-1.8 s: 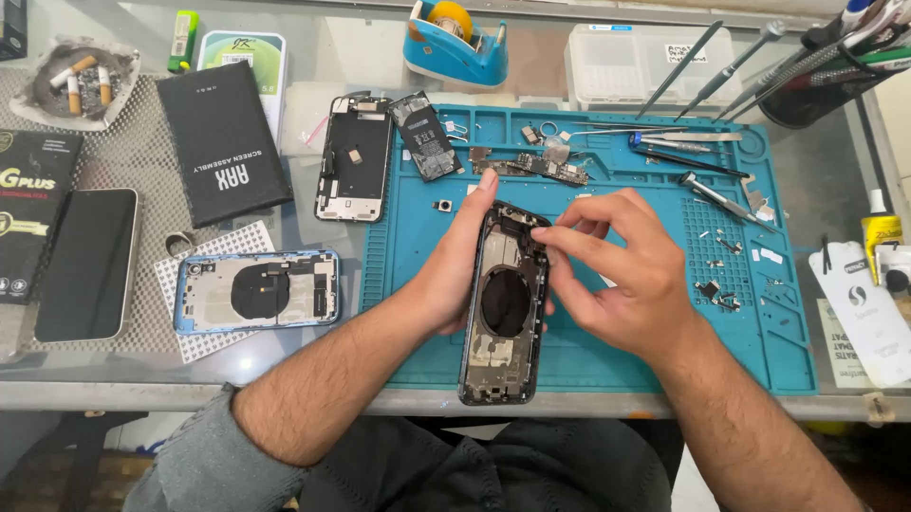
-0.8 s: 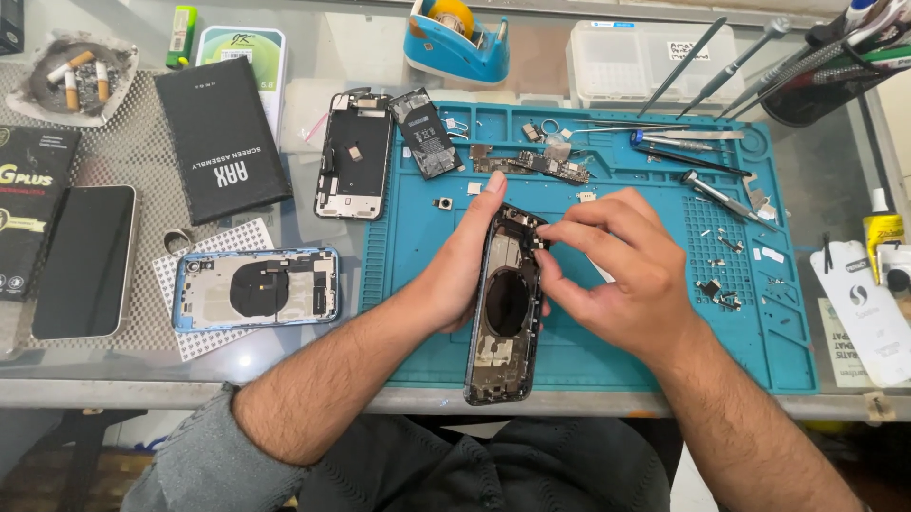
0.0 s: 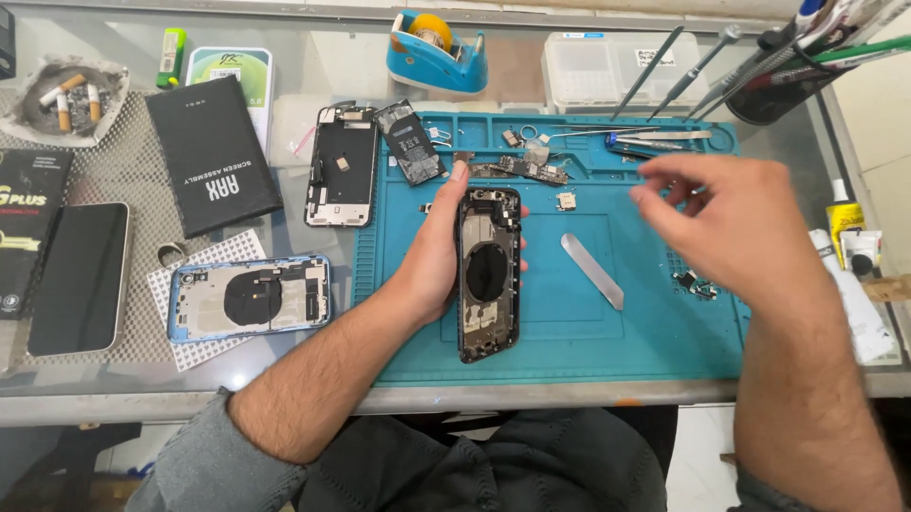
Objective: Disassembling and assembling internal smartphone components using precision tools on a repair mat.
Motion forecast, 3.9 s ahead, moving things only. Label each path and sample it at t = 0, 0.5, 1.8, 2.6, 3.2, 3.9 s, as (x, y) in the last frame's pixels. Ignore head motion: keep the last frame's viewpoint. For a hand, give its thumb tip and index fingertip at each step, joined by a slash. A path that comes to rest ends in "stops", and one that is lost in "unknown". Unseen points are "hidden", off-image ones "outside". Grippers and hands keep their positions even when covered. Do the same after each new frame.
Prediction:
flat metal pry tool: (592, 272) (590, 265) (679, 153) stops
metal tweezers: (666, 135) (666, 135) (666, 135) (675, 127) (537, 247) (558, 252)
left hand: (458, 164)/(528, 216) (457, 164)/(527, 210) (458, 173)/(536, 203) (461, 175)/(534, 222) (471, 192)/(529, 201) (472, 193)/(512, 188)
right hand: (640, 193)/(638, 185) (597, 280)/(585, 262) (690, 131)/(682, 134) (673, 166)/(673, 123) (559, 252)/(544, 236) (582, 253)/(560, 251)

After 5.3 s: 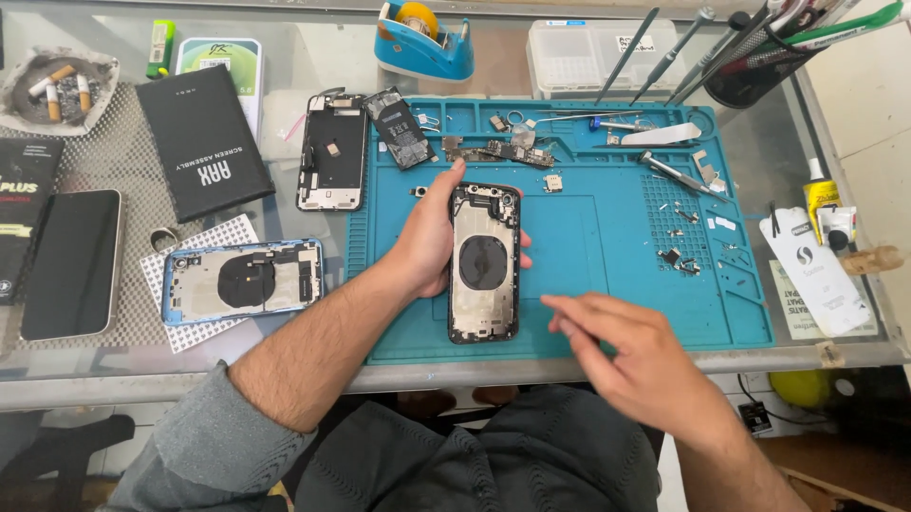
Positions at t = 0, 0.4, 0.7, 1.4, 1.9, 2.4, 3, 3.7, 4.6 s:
metal tweezers: hidden (527, 217) (512, 223) (514, 220) (514, 221) (516, 223) (512, 226) stops
left hand: (460, 162)/(525, 200) (458, 168)/(518, 191) (465, 177)/(488, 178) (467, 166)/(489, 177) (469, 168)/(504, 181) (468, 173)/(512, 185) (470, 178)/(506, 186) stops
right hand: (566, 330)/(537, 299) (553, 239)/(535, 215) (536, 236)/(529, 229) (542, 232)/(530, 227) (544, 236)/(530, 228) (540, 239)/(527, 231) (531, 242)/(519, 232) stops

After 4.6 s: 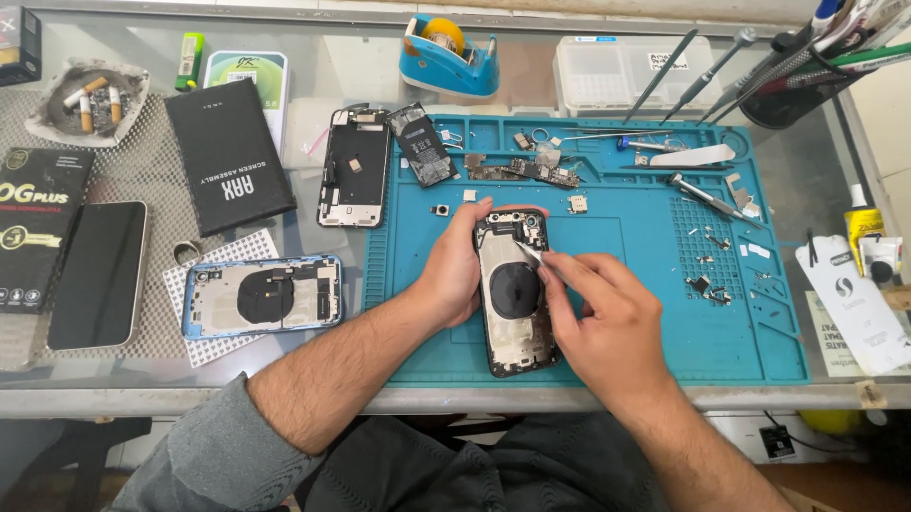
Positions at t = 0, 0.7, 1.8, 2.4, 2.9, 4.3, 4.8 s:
left hand: (495, 201)/(530, 203) (479, 220)/(535, 218) (477, 215)/(544, 220) (483, 219)/(545, 222) (491, 218)/(541, 225) (500, 218)/(536, 233) (501, 216)/(537, 232)

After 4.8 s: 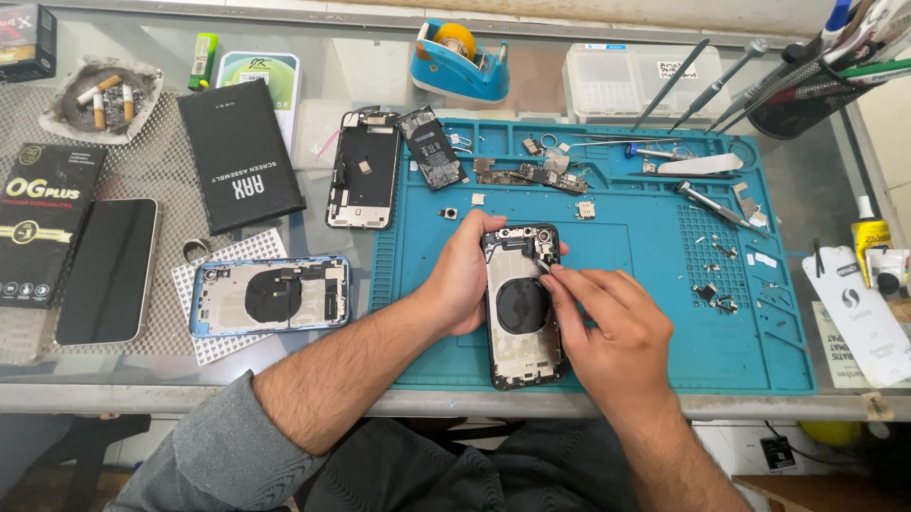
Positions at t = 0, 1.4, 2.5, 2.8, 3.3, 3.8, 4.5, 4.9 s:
metal tweezers: (542, 266) (532, 264) (551, 250) (543, 239) (568, 244) (567, 241) (582, 238) (609, 232)
front camera module with flex cable: (515, 235) (515, 235) (515, 235) (515, 235) (520, 239) (521, 239) (526, 243) (545, 238)
left hand: (512, 221)/(547, 237) (516, 220)/(547, 245) (506, 216)/(545, 235) (507, 215)/(543, 238) (509, 226)/(536, 232) (510, 223)/(533, 224) (510, 217)/(536, 217) (516, 223)/(545, 228)
right hand: (553, 274)/(551, 272) (544, 273)/(544, 273) (536, 263)/(557, 254) (531, 256)/(546, 256) (543, 253)/(547, 256) (540, 255)/(545, 256) (559, 253)/(564, 252) (578, 244)/(585, 246)

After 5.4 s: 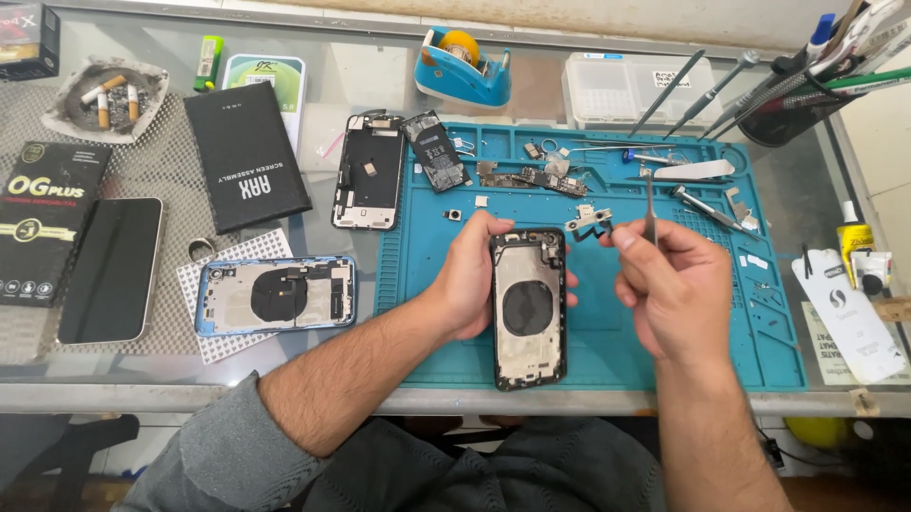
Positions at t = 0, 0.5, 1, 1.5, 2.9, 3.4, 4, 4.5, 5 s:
black phone housing: (528, 309) (532, 380) (525, 384) (524, 384) (523, 381) (523, 360) (506, 273) (525, 273) (535, 274)
metal tweezers: (649, 213) (606, 167) (511, 150) (473, 148) (526, 143) (542, 128) (610, 166) (596, 230) (624, 243)
front camera module with flex cable: (589, 220) (557, 186) (476, 179) (444, 179) (494, 173) stops
left hand: (522, 226)/(552, 239) (560, 320)/(590, 354) (566, 338)/(586, 365) (567, 339)/(587, 366) (575, 339)/(574, 371) (568, 280)/(584, 333) (483, 180)/(550, 202) (504, 193)/(557, 202) (511, 190)/(565, 220)
right hand: (619, 233)/(621, 234) (581, 190)/(587, 190) (500, 179)/(505, 186) (464, 177)/(466, 182) (507, 157)/(511, 166) (524, 135)/(527, 151) (627, 190)/(599, 191) (572, 251)/(566, 235) (571, 257)/(571, 236)

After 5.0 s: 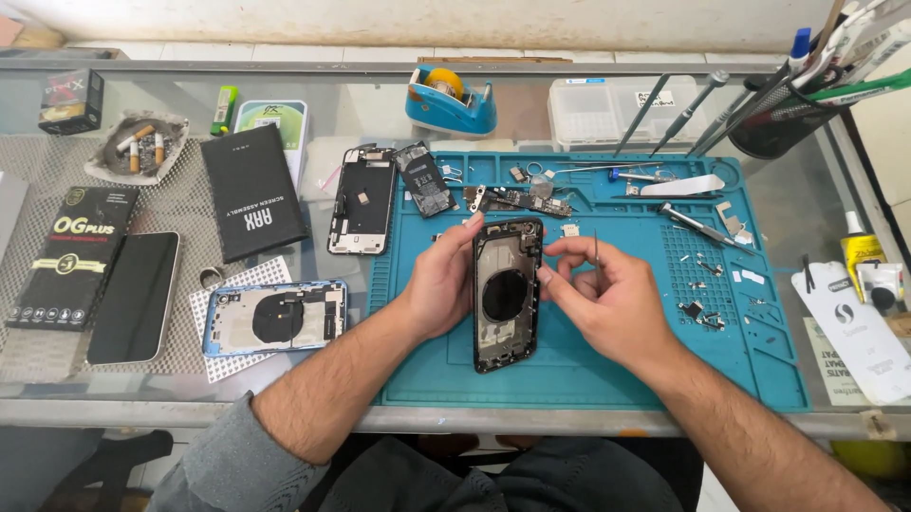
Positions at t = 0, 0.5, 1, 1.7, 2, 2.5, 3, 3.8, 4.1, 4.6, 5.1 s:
black phone housing: (507, 294) (516, 302) (511, 296) (507, 301) (514, 303) (521, 311) (526, 321) (506, 303) stops
metal tweezers: (596, 262) (597, 260) (600, 260) (596, 260) (604, 266) (606, 271) (602, 273) (636, 262) (627, 266) (625, 266) (617, 258)
left hand: (479, 215)/(535, 241) (503, 233)/(550, 232) (488, 219)/(555, 250) (480, 228)/(538, 257) (488, 227)/(554, 261) (497, 243)/(554, 274) (516, 254)/(560, 251) (490, 231)/(557, 261) (485, 230)/(555, 268) (486, 233)/(552, 265) (486, 241)/(546, 259)
right hand: (546, 276)/(546, 256) (554, 265)/(548, 254) (554, 263)/(549, 254) (554, 268)/(550, 256) (558, 267)/(552, 245) (567, 258)/(554, 241) (552, 265)/(550, 247) (591, 257)/(580, 241) (579, 264)/(571, 247) (573, 264)/(569, 246) (573, 258)/(566, 241)

